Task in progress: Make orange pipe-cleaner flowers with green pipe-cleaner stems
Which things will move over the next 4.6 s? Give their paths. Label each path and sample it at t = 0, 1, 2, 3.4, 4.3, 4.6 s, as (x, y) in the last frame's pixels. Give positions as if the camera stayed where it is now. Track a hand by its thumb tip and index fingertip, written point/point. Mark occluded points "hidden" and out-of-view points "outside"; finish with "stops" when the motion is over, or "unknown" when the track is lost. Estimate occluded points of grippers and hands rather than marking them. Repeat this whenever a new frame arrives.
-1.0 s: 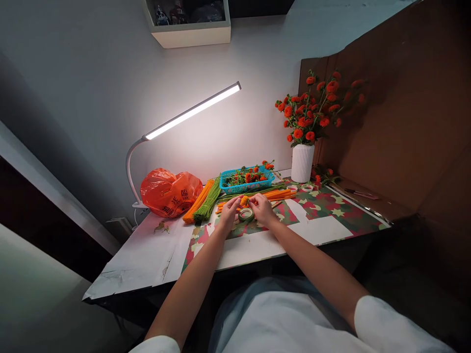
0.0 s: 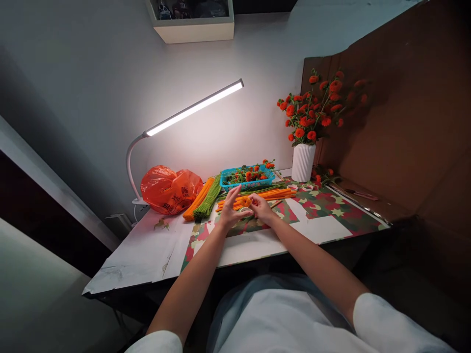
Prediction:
left hand: (252, 211)/(244, 187) (253, 210)/(251, 202) (245, 200)/(245, 201) (243, 202)/(242, 206) (171, 179)/(167, 182) (165, 172)/(158, 170)
right hand: (244, 202)/(246, 203) (246, 211)/(241, 204) (247, 199)/(247, 206) (251, 202)/(251, 210) (245, 205)/(250, 213) (252, 199)/(254, 207)

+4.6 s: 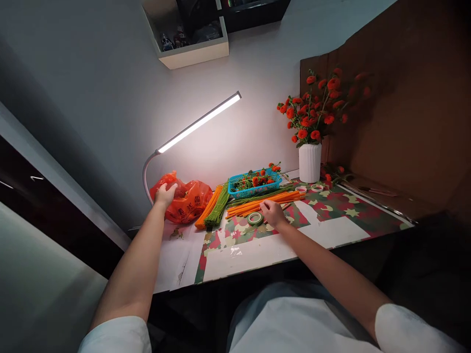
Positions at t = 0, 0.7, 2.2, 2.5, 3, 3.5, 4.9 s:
bundle of orange pipe cleaners: (265, 202) (265, 202) (260, 194) stops
left hand: (176, 184)/(170, 182) (198, 185)/(199, 183) (240, 199)/(238, 201) (239, 201)/(237, 203) (242, 207)/(239, 205) (247, 205)/(242, 203) (243, 211)/(240, 203)
right hand: (260, 204)/(263, 212) (255, 221)/(253, 221) (267, 210)/(260, 206) (267, 208)/(263, 210) (267, 208)/(263, 210) (265, 207)/(262, 210) (265, 199)/(261, 200)

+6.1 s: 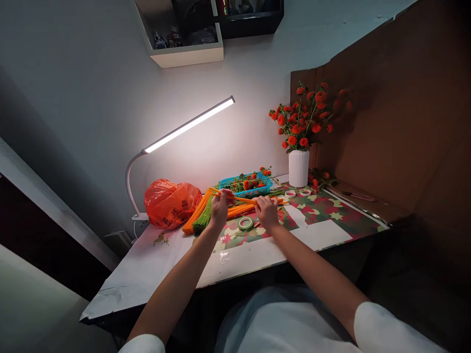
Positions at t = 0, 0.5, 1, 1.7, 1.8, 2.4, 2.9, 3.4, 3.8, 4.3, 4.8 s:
bundle of orange pipe cleaners: (247, 207) (258, 205) stops
orange pipe cleaner: (239, 198) (186, 155) (206, 209) (209, 219) (207, 217) (187, 227) (210, 232) stops
orange pipe cleaner: (239, 198) (186, 155) (206, 209) (209, 219) (207, 217) (282, 200) (284, 214) stops
left hand: (224, 187)/(231, 194) (194, 161)/(195, 173) (246, 207)/(244, 209) (249, 209)/(246, 212) (249, 210)/(246, 212) (227, 206)/(229, 203) (241, 210)/(243, 210) (242, 211)/(243, 212) stops
right hand: (256, 203)/(251, 201) (251, 205)/(249, 204) (246, 206)/(251, 208) (248, 207)/(250, 208) (248, 208)/(250, 209) (258, 171)/(259, 173) (243, 207)/(242, 207) (244, 210)/(242, 206) (243, 212)/(242, 211) (243, 212)/(242, 211) (245, 209)/(250, 218)

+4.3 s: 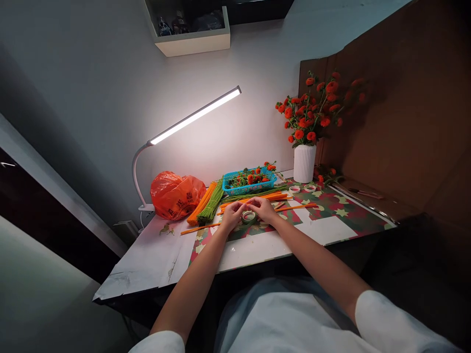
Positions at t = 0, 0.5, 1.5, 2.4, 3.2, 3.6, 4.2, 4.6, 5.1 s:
orange pipe cleaner: (287, 208) (287, 208) (284, 203) (278, 201) (279, 201) (281, 207) (279, 201) (280, 206) (279, 205)
right hand: (246, 205)/(246, 205) (248, 202)/(253, 212) stops

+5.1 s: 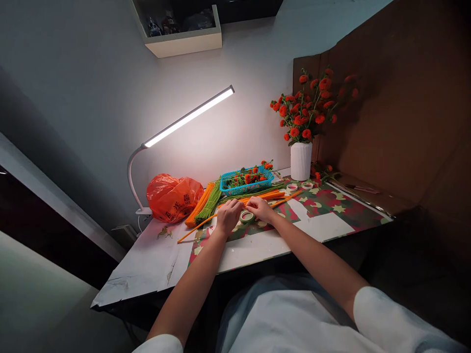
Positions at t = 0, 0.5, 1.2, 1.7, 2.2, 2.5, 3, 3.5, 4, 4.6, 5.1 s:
left hand: (242, 206)/(243, 209) (243, 210)/(243, 213) (246, 210)/(247, 210) (245, 209)/(247, 210) (243, 208)/(244, 211) (243, 208)/(243, 213) (245, 211)/(244, 213) (244, 210)/(245, 211) (244, 211)/(244, 214) (244, 212)/(245, 215) (245, 215)/(244, 220)

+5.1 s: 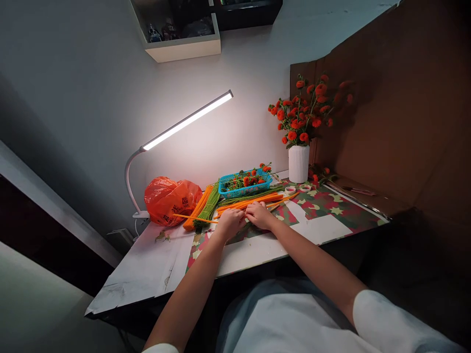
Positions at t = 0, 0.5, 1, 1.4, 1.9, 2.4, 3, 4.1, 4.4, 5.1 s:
orange pipe cleaner: (207, 221) (207, 222) (206, 223) (206, 225) (206, 226) (205, 227) (189, 258) (196, 253) (194, 253) (222, 225)
orange pipe cleaner: (275, 205) (275, 205) (275, 202) (275, 201) (274, 202) (273, 201) (189, 260) (196, 253) (194, 253) (222, 225)
left hand: (244, 218)/(243, 223) (242, 217)/(240, 221) (239, 218)/(240, 222) (239, 216)/(238, 222) (241, 214)/(241, 219) (239, 219)/(239, 225) (238, 215)/(239, 221) (244, 212)/(241, 218) (244, 212)/(240, 219) (239, 209)/(237, 215)
right hand: (247, 214)/(248, 220) (246, 213)/(246, 217) (244, 214)/(245, 218) (242, 213)/(243, 217) (243, 211)/(243, 215) (242, 214)/(242, 218) (241, 213)/(240, 216) (244, 210)/(242, 212) (243, 210)/(241, 214) (256, 198)/(250, 199)

